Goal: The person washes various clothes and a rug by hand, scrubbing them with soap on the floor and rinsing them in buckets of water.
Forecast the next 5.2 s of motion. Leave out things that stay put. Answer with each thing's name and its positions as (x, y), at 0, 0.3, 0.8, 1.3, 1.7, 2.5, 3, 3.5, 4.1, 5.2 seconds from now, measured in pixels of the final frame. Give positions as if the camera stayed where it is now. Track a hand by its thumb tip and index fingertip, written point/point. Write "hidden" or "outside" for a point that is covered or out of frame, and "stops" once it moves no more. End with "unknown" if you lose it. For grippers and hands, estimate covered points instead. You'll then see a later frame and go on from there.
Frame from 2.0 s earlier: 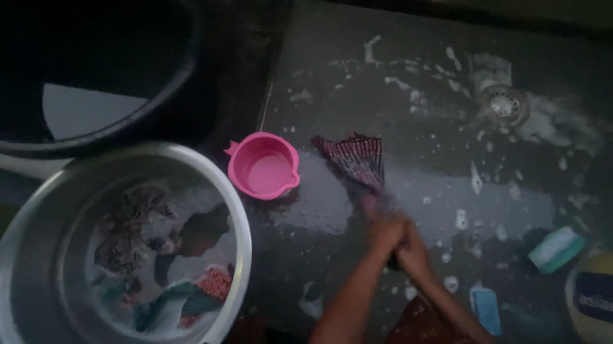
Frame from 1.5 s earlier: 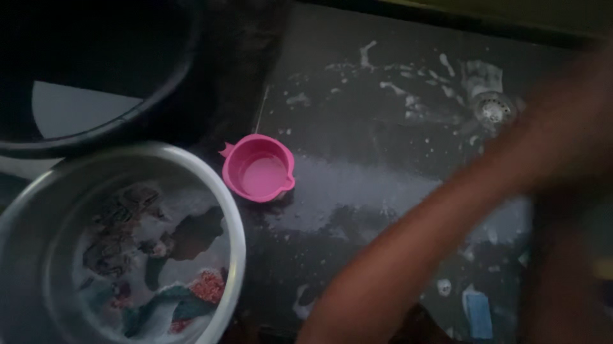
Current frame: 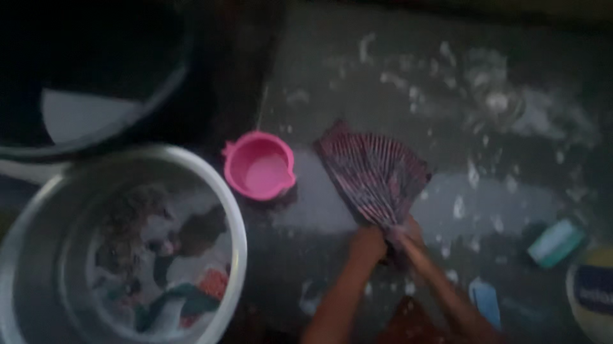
maroon and grey striped garment: (375, 180) (563, 222) (393, 158) (373, 174) (438, 205) (435, 275) (414, 310) (452, 304) (447, 236) (422, 292)
left hand: (381, 238)/(377, 233) (548, 257)/(562, 238) (392, 184)/(393, 178) (387, 172)/(383, 167) (441, 164)/(444, 139) (442, 257)/(427, 228) (317, 207)/(300, 196) (382, 217)/(363, 210) (376, 209)/(396, 196) (394, 326)/(463, 291)
right hand: (399, 227)/(402, 214) (560, 209)/(535, 192) (407, 181)/(417, 167) (393, 177)/(379, 183) (476, 121)/(441, 144) (526, 207)/(524, 189) outside outside/(600, 251) (581, 231)/(569, 249) (510, 208)/(500, 193)

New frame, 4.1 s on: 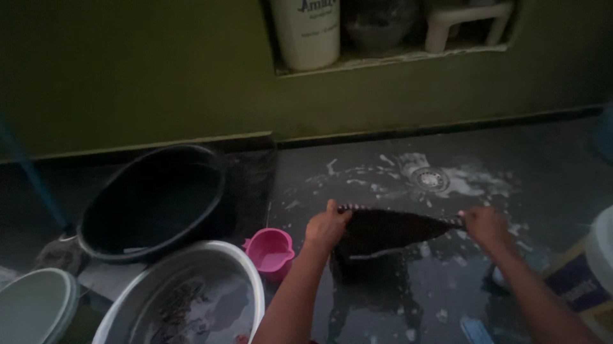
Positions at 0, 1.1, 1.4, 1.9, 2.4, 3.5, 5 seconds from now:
maroon and grey striped garment: (391, 234) (380, 261) (392, 269) (430, 204) (354, 257) (359, 264) (393, 239)
left hand: (341, 221)/(351, 214) (367, 276)/(393, 246) (371, 246)/(373, 235) (411, 247)/(422, 237) (367, 267)/(363, 264) (370, 291)/(359, 284) (358, 253)/(358, 249)
right hand: (462, 214)/(466, 227) (407, 205)/(403, 202) (418, 209)/(414, 204) (429, 205)/(429, 197) (362, 278)/(370, 263) (368, 296)/(365, 284) (438, 217)/(438, 214)

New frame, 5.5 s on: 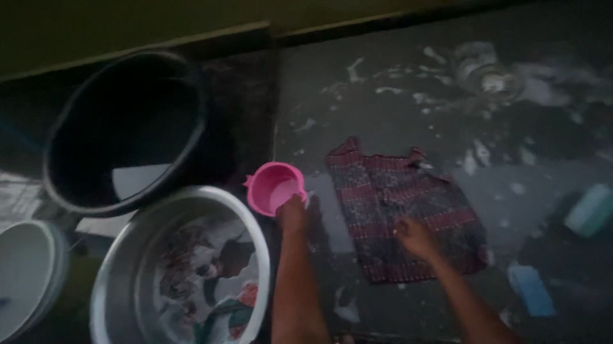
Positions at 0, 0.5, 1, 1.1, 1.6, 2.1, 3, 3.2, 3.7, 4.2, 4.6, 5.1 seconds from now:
maroon and grey striped garment: (402, 215) (402, 215) (402, 215) (402, 215) (402, 215) (415, 199) (397, 216) (400, 215) (409, 208) (395, 230) (427, 194) (392, 210)
pink plastic mug: (276, 189) (317, 216) (344, 214) (339, 225) (330, 196) (313, 151) (313, 151) (313, 151) (313, 151) (313, 151) (321, 158) (441, 197)
left hand: (307, 197)/(290, 185) (338, 251)/(334, 240) (344, 248)/(338, 241) (346, 261)/(342, 252) (332, 222)/(330, 220) (397, 194)/(392, 173) (376, 217)/(374, 212) (372, 190)/(355, 177) (404, 193)/(396, 193) (349, 176)/(335, 156) (331, 187)/(333, 179) (414, 176)/(418, 180)
right hand: (395, 230)/(398, 222) (371, 221)/(371, 214) (384, 208)/(377, 203) (386, 214)/(378, 211) (397, 181)/(394, 179) (441, 185)/(450, 178) (426, 230)/(436, 232) (425, 198)/(432, 196) (431, 192)/(427, 201) (434, 204)/(429, 216) (486, 168)/(482, 174) (430, 201)/(418, 205)

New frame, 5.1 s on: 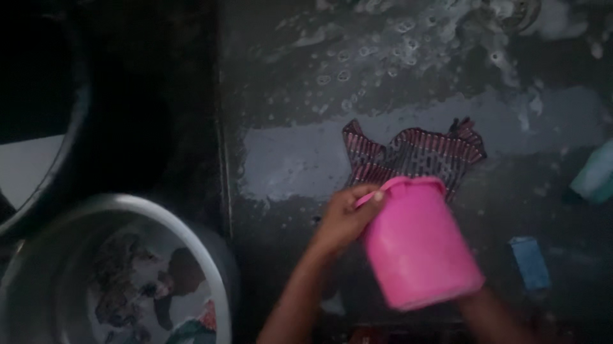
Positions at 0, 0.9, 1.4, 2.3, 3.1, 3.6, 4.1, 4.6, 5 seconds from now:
pink plastic mug: (420, 241) outside outside outside outside outside (572, 72) (325, 214) (275, 194)
left hand: (384, 195)/(391, 195) outside outside outside outside outside outside (342, 271)/(344, 261) (283, 242)/(274, 239)
right hand: (410, 203)/(396, 205) outside outside unknown

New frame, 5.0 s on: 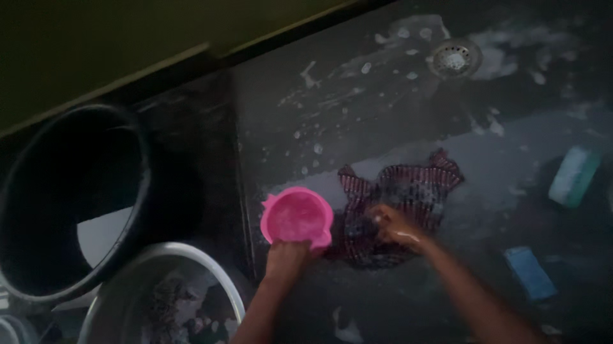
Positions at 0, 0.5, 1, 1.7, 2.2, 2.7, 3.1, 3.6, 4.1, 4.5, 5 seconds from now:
maroon and grey striped garment: (395, 210) (401, 171) (415, 169) (413, 194) (409, 208) (412, 232) (407, 229) (403, 242) (402, 253) outside outside
pink plastic mug: (297, 220) (308, 204) stops
left hand: (317, 257)/(307, 256) (392, 191)/(371, 169) (401, 180)/(394, 178) (424, 225)/(405, 208) (416, 235)/(408, 220) (409, 220)/(404, 212) (412, 235)/(402, 216) (402, 278)/(404, 249) (401, 258)/(397, 228) (344, 287)/(343, 226) (277, 321)/(258, 255)
right hand: (377, 215)/(371, 215) (425, 184)/(432, 177) (436, 181)/(430, 177) (424, 223)/(426, 204) (418, 223)/(420, 215) (411, 211)/(409, 214) (414, 226)/(417, 214) (415, 249)/(417, 243) (407, 224)/(407, 219) (365, 199)/(360, 205) (280, 248)/(298, 218)

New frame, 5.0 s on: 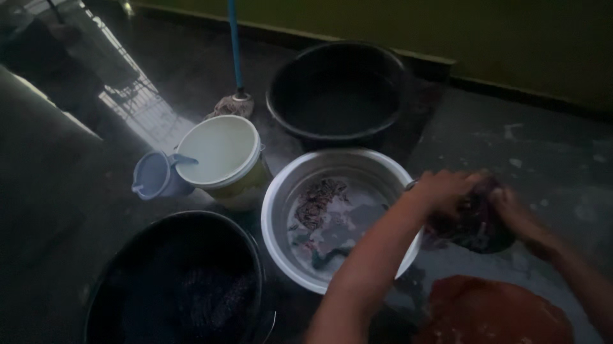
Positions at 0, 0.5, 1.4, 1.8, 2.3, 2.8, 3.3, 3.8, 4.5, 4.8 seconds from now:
maroon and grey striped garment: (474, 218) (445, 201) (266, 274) stops
small white bucket with yellow label: (222, 156) (222, 156) (229, 154) (228, 189) (229, 216) (247, 243) (265, 264) (239, 271) stops
pale blue plastic mug: (158, 176) (158, 176) (164, 177) (159, 216) (159, 244) (175, 253) (190, 257) (182, 260) stops
round black bucket: (177, 285) (177, 285) (177, 285) (177, 285) (163, 340) outside stops
left hand: (456, 220)/(487, 173) (432, 208)/(455, 155) (244, 176)/(247, 179) (251, 205)/(252, 206) (255, 244)/(256, 245) (269, 289)/(269, 289) (284, 331)/(278, 321) (186, 329)/(191, 324) (213, 331)/(212, 334) (189, 329)/(188, 331)
right hand: (492, 183)/(495, 184) (433, 203)/(455, 174) (266, 175)/(253, 162) (266, 209)/(258, 201) (246, 301)/(243, 303) (286, 264)/(282, 264) (305, 300)/(304, 295) (255, 304)/(260, 301) (214, 325)/(207, 304) (202, 324)/(198, 309)

